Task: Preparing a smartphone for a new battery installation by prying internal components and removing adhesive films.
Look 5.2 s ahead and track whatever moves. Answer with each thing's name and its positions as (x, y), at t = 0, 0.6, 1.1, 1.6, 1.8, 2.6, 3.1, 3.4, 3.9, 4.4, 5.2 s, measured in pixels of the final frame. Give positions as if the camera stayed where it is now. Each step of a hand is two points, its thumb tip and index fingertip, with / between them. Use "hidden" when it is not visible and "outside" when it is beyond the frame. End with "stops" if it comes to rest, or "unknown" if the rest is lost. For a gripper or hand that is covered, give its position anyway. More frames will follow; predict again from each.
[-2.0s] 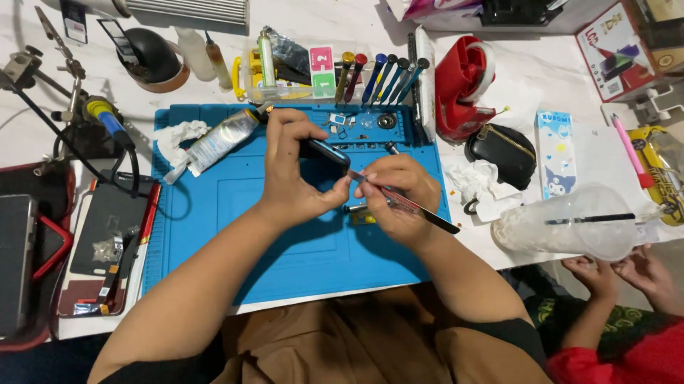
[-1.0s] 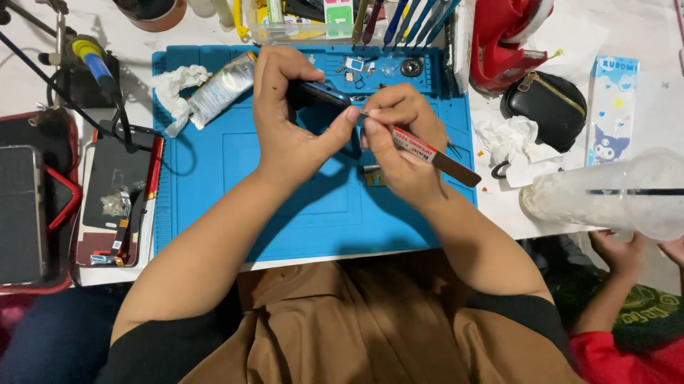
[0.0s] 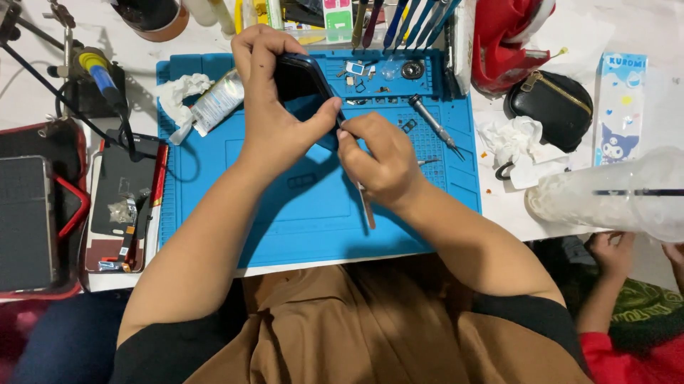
dark blue smartphone body: (306, 91) (305, 93) (329, 111) (334, 122) (333, 123) (330, 125) (316, 109) (332, 124) (338, 131) (337, 124) (344, 106)
flat metal pry tool with red label: (361, 194) (390, 145) (434, 152) (410, 177) (416, 167) (373, 187) (421, 169) hidden hidden hidden hidden
left hand: (335, 95)/(298, 59) (334, 99)/(300, 58) (357, 123)/(328, 79) (357, 130)/(328, 100) (357, 130)/(328, 99) (354, 122)/(323, 102) (337, 112)/(301, 70) (332, 100)/(308, 53) (335, 115)/(330, 60) (338, 110)/(317, 40) (356, 129)/(319, 36)
right hand: (342, 137)/(347, 139) (352, 112)/(357, 121) (396, 128)/(405, 122) (379, 145)/(388, 151) (381, 140)/(393, 144) (356, 146)/(358, 146) (392, 139)/(391, 137) (368, 103)/(345, 95) (340, 140)/(330, 88) (345, 134)/(328, 89) (347, 147)/(362, 60)

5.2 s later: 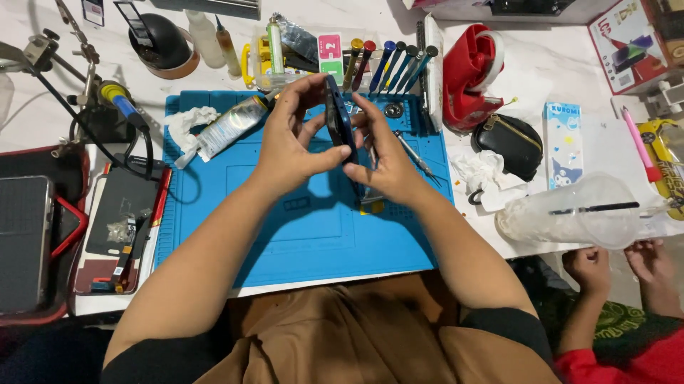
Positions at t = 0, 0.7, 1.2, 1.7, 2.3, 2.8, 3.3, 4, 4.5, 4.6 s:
dark blue smartphone body: (342, 133) (370, 152) (371, 171) (378, 148) (316, 125) (297, 112) (286, 114) (292, 111) (295, 115) (296, 115)
flat metal pry tool with red label: hidden hidden hidden hidden (449, 162) (411, 167) (381, 195) (391, 159) (385, 154) (386, 153)
left hand: (353, 151)/(325, 78) (369, 182)/(366, 112) (365, 197)/(366, 133) (354, 130)/(307, 88) (332, 110)/(253, 76) (327, 103)/(215, 63) (323, 103)/(208, 70) (318, 113)/(220, 72) (315, 121)/(235, 70) (316, 123)/(236, 69)
right hand: (344, 167)/(356, 98) (350, 191)/(355, 113) (351, 202)/(359, 136) (367, 164)/(386, 142) (451, 145)/(410, 132) (366, 154)/(371, 148) (356, 155)/(349, 160) (359, 142)/(356, 142) (353, 147)/(353, 146) (351, 148)/(352, 145)

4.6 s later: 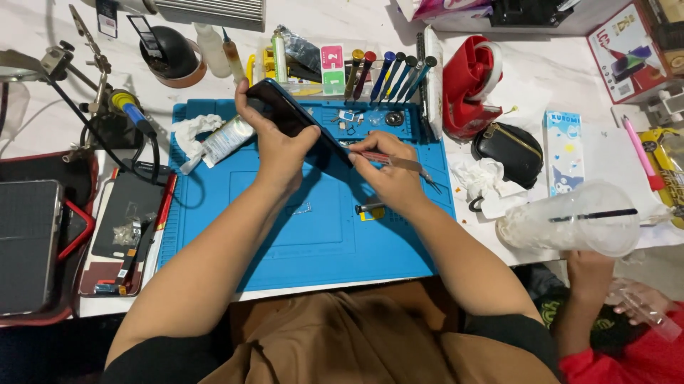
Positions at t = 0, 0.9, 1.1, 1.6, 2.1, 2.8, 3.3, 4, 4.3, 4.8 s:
dark blue smartphone body: (297, 122) (292, 120) (290, 121) (296, 123) (294, 152) (291, 148) (341, 157) (342, 177) (352, 166) (331, 174)
blue phone back cover: hidden hidden hidden hidden (312, 118) (299, 137) (341, 151) (341, 178) (350, 189) (334, 223)
flat metal pry tool with red label: (385, 159) (383, 163) (354, 179) (375, 167) (385, 160) (363, 156) (399, 134) (360, 163) (383, 142) (367, 148)
left hand: (317, 129)/(240, 77) (303, 118)/(235, 85) (305, 119)/(233, 87) (309, 124)/(247, 77) (273, 105)/(294, 103) (242, 106)/(284, 80) (248, 83)/(248, 51) (313, 198)/(321, 152) (304, 193)/(322, 168) (286, 240)/(299, 216)
right hand: (351, 153)/(352, 151) (354, 154)/(354, 152) (345, 161)/(342, 166) (349, 163)/(350, 163) (360, 154)/(361, 146) (350, 151)/(337, 143) (379, 139)/(364, 140) (366, 159)/(352, 149) (374, 138)/(361, 132) (382, 149)/(367, 142)

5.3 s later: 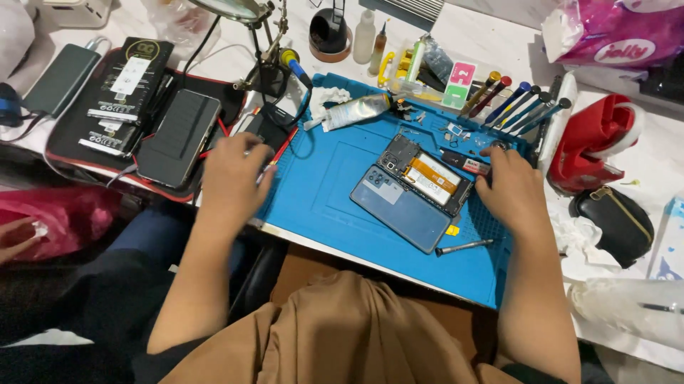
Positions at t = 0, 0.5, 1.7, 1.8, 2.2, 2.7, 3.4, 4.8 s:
black-screen phone in clear case: (178, 138) (188, 126) (116, 102) stops
smartphone in red case: (217, 130) (217, 130) (201, 136) (205, 134) (217, 123) (201, 138) stops
left hand: (269, 169)/(267, 156) (197, 163)/(160, 130) (210, 161)/(192, 114) (214, 155)/(192, 105) (231, 124)/(195, 97) (173, 176)/(161, 134) (159, 142)/(161, 134) (199, 180)/(203, 147)
right hand: (480, 178)/(483, 154) (471, 177)/(478, 160) (468, 177)/(476, 155) (467, 178)/(477, 157) (464, 178)/(473, 157) (461, 177)/(471, 156) (462, 179)/(470, 155) (461, 181)/(467, 161)

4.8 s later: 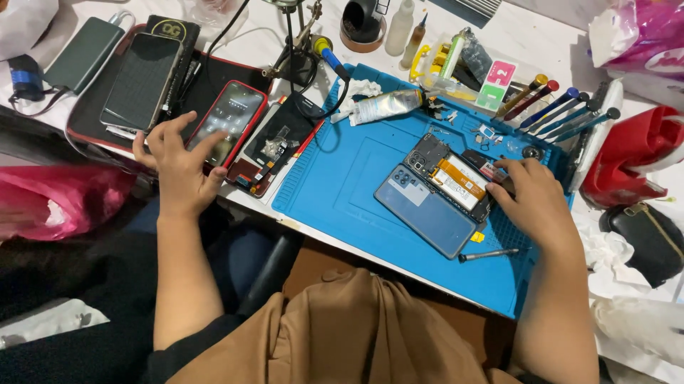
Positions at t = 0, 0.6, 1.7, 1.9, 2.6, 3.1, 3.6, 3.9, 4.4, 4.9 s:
smartphone in red case: (227, 125) (225, 125) (214, 130) stops
left hand: (224, 170)/(227, 135) (227, 163)/(178, 110) (194, 130)/(188, 111) (187, 129)/(190, 118) (181, 143)/(186, 136) (165, 175)/(180, 157) (196, 199)/(202, 169) (197, 198)/(204, 165) (197, 168)/(191, 143) (195, 165)/(198, 157)

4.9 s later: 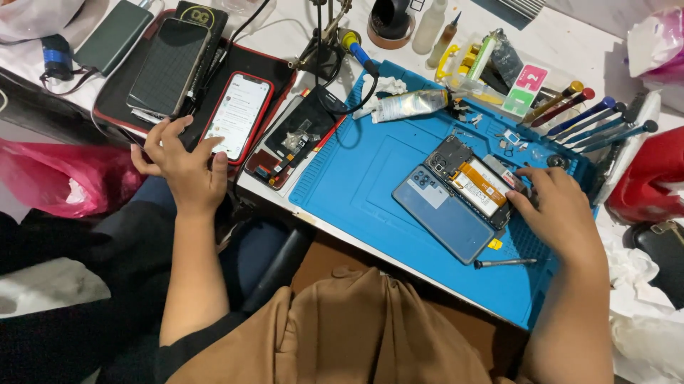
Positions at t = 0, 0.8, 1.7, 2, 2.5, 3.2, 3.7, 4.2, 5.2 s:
left hand: (219, 149)/(221, 142) (193, 157)/(201, 144) (196, 161)/(203, 146) (202, 167)/(210, 148) (217, 177)/(224, 148) (208, 157)/(211, 131) (212, 154)/(209, 123) (212, 148)/(193, 122) (206, 147)/(181, 121)

